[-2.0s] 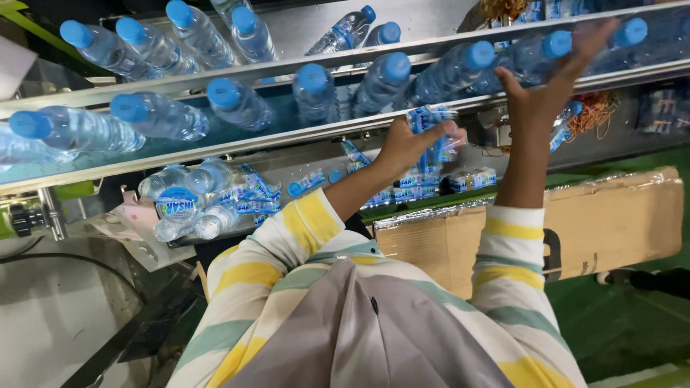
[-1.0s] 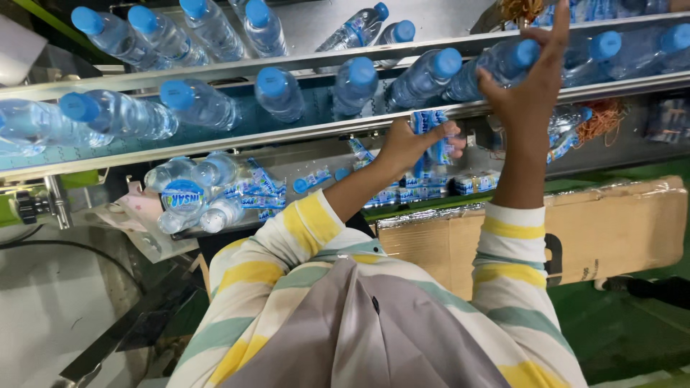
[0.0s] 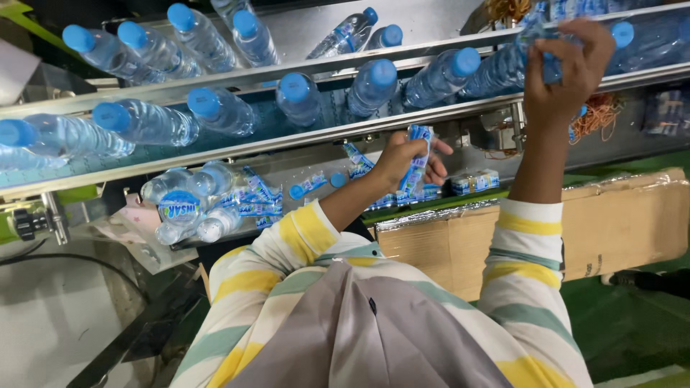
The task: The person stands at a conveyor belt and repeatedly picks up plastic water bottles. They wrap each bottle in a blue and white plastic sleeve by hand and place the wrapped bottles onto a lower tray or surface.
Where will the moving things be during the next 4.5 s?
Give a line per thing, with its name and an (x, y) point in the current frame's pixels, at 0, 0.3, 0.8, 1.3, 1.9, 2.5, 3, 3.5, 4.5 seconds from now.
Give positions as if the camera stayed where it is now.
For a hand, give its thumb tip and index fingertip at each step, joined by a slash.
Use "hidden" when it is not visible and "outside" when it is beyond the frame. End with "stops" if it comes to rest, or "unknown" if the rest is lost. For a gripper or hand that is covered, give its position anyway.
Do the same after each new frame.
bundle of blue and white plastic sleeves: (415, 160) (430, 149) (425, 152) (424, 149) (401, 163) (402, 157) (404, 165) (411, 149) (420, 160)
left hand: (428, 154)/(448, 154) (446, 134)/(457, 128) (454, 123)/(455, 151) (448, 132)/(426, 147) (415, 148)/(424, 156) (414, 141)/(424, 130) (425, 140)/(430, 152) (433, 131)/(423, 142) (440, 144)/(450, 135)
right hand: (538, 35)/(540, 42) (506, 63)/(610, 13) (506, 84)/(511, 86) (466, 72)/(564, 34) (428, 67)/(432, 64) (452, 76)/(539, 46) (500, 75)/(508, 71) (484, 107)/(533, 87) (497, 62)/(607, 15)

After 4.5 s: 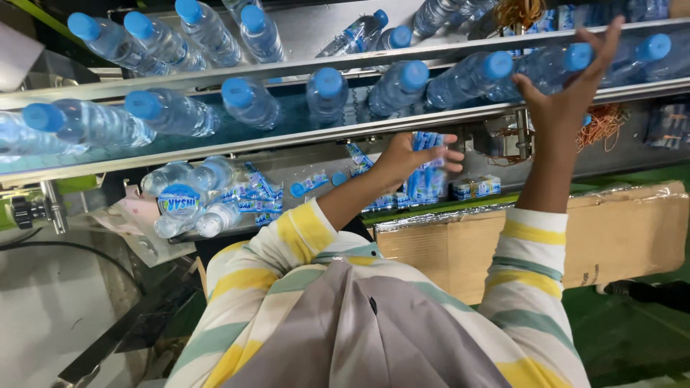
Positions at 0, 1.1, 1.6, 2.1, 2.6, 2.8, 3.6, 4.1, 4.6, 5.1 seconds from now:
bundle of blue and white plastic sleeves: (425, 164) (406, 162) (411, 161) (394, 181) (407, 171) (413, 166) (409, 171) (414, 162) (396, 172) (398, 155)
left hand: (445, 148)/(455, 139) (424, 139)/(418, 134) (440, 145)/(424, 122) (407, 152)/(417, 161) (424, 154)/(437, 144) (435, 143)/(442, 145) (430, 143)/(441, 150) (436, 140)/(439, 145) (406, 154)/(421, 160) (417, 129)/(417, 141)
right hand: (506, 68)/(621, 26) (499, 70)/(585, 41) (466, 128)/(526, 102) (524, 63)/(519, 73) (507, 69)/(591, 23) (531, 46)/(641, 25) (521, 86)/(519, 83) (500, 84)/(598, 62) (450, 66)/(455, 68) (463, 97)/(531, 77)

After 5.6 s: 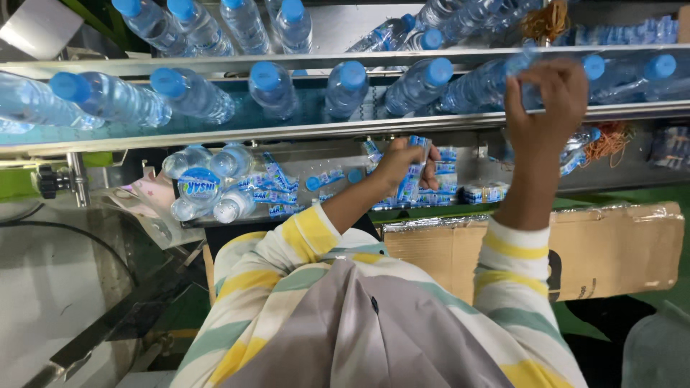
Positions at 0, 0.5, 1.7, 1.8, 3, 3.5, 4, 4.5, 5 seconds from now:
bundle of blue and white plastic sleeves: (413, 170) (420, 159) (401, 165) (399, 166) (435, 163) (465, 160) (485, 158) (486, 168) (478, 163)
blue and white plastic sleeve: hidden hidden (470, 125) (504, 86) hidden hidden hidden hidden hidden
left hand: (423, 160)/(435, 161) (441, 139)/(437, 146) (426, 130)/(422, 154) (416, 136)/(418, 155) (459, 144)/(463, 152) (493, 143)/(487, 145) (516, 143)/(508, 153) (521, 129)/(511, 164) (501, 148)/(511, 145)
right hand: (514, 73)/(522, 80) (509, 114)/(562, 106) (479, 123)/(489, 126) (493, 81)/(497, 94) (551, 62)/(651, 42) (579, 83)/(654, 81) (611, 80)/(689, 85) (617, 127)/(622, 132) (611, 73)/outside

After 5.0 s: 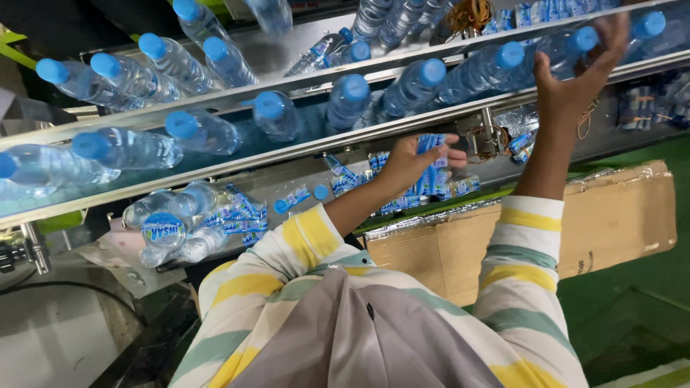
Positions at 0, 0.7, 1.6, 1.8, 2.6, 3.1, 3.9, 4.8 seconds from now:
bundle of blue and white plastic sleeves: (429, 164) (429, 167) (432, 164) (425, 172) (419, 147) (396, 172) (420, 153) (405, 155)
blue and white plastic sleeve: hidden hidden (491, 125) (480, 56) hidden hidden hidden hidden
left hand: (447, 146)/(458, 140) (448, 146)/(456, 159) (462, 130)/(462, 157) (450, 145)/(453, 164) (442, 134)/(414, 125) (407, 165)/(421, 158) (434, 136)/(430, 138) (422, 141)/(424, 140)
right hand: (543, 53)/(622, 19) (521, 64)/(521, 60) (498, 119)/(509, 123) (474, 64)/(484, 65) (484, 122)/(491, 122) (476, 70)/(482, 73) (428, 158)/(441, 147) (438, 92)/(523, 44)

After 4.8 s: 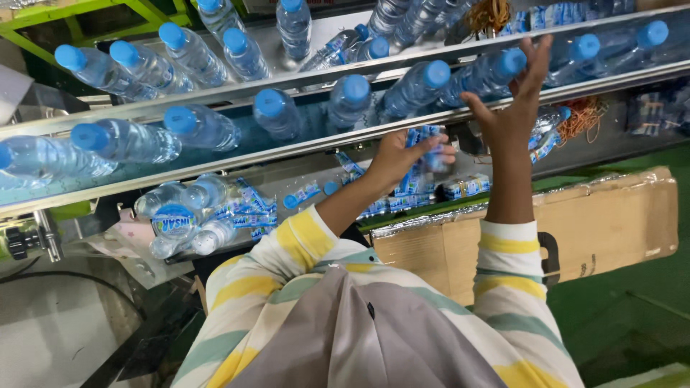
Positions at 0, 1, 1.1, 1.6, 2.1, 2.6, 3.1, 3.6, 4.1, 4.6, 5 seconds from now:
bundle of blue and white plastic sleeves: (422, 153) (430, 164) (434, 164) (436, 151) (416, 161) (424, 163) (434, 150) (430, 158) (428, 169) (435, 154) (428, 170)
left hand: (440, 139)/(441, 139) (445, 145)/(458, 141) (456, 148)/(461, 152) (463, 144)/(453, 138) (432, 144)/(441, 129) (446, 126)/(447, 150) (454, 135)/(451, 139) (461, 126)/(453, 143) (442, 153)/(451, 138) (459, 134)/(419, 142) (441, 152)/(455, 157)
right hand: (457, 91)/(548, 45) (505, 72)/(571, 26) (513, 69)/(598, 20) (463, 140)/(474, 144) (459, 88)/(523, 27) (502, 98)/(513, 100) (498, 72)/(591, 22) (486, 128)/(490, 131) (535, 59)/(574, 21) (550, 84)/(634, 80) (529, 68)/(529, 67)

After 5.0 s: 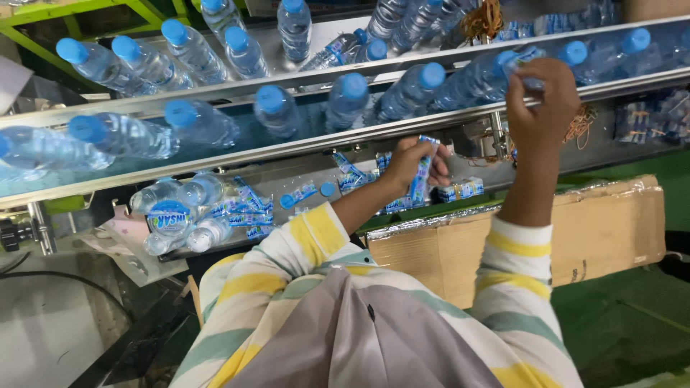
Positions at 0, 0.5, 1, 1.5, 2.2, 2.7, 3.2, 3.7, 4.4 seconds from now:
bundle of blue and white plastic sleeves: (422, 170) (431, 156) (426, 167) (435, 162) (423, 151) (427, 164) (438, 156) (438, 155) (428, 170)
blue and white plastic sleeve: hidden hidden hidden hidden (442, 149) (557, 53) hidden hidden hidden
blue and white plastic sleeve: hidden hidden hidden hidden hidden hidden hidden (463, 151) (520, 61)
left hand: (435, 153)/(448, 158) (451, 141)/(440, 138) (451, 135)/(452, 158) (456, 149)/(461, 151) (454, 130)/(443, 139) (437, 152)/(453, 143) (455, 143)/(454, 148) (464, 136)/(456, 154) (440, 159)/(449, 137)
right hand: (518, 72)/(518, 71) (498, 77)/(585, 26) (552, 85)/(555, 92) (529, 61)/(610, 15) (441, 147)/(450, 139) (561, 48)/(568, 37) (570, 49)/(662, 33) (474, 134)/(475, 140) (512, 71)/(532, 55)

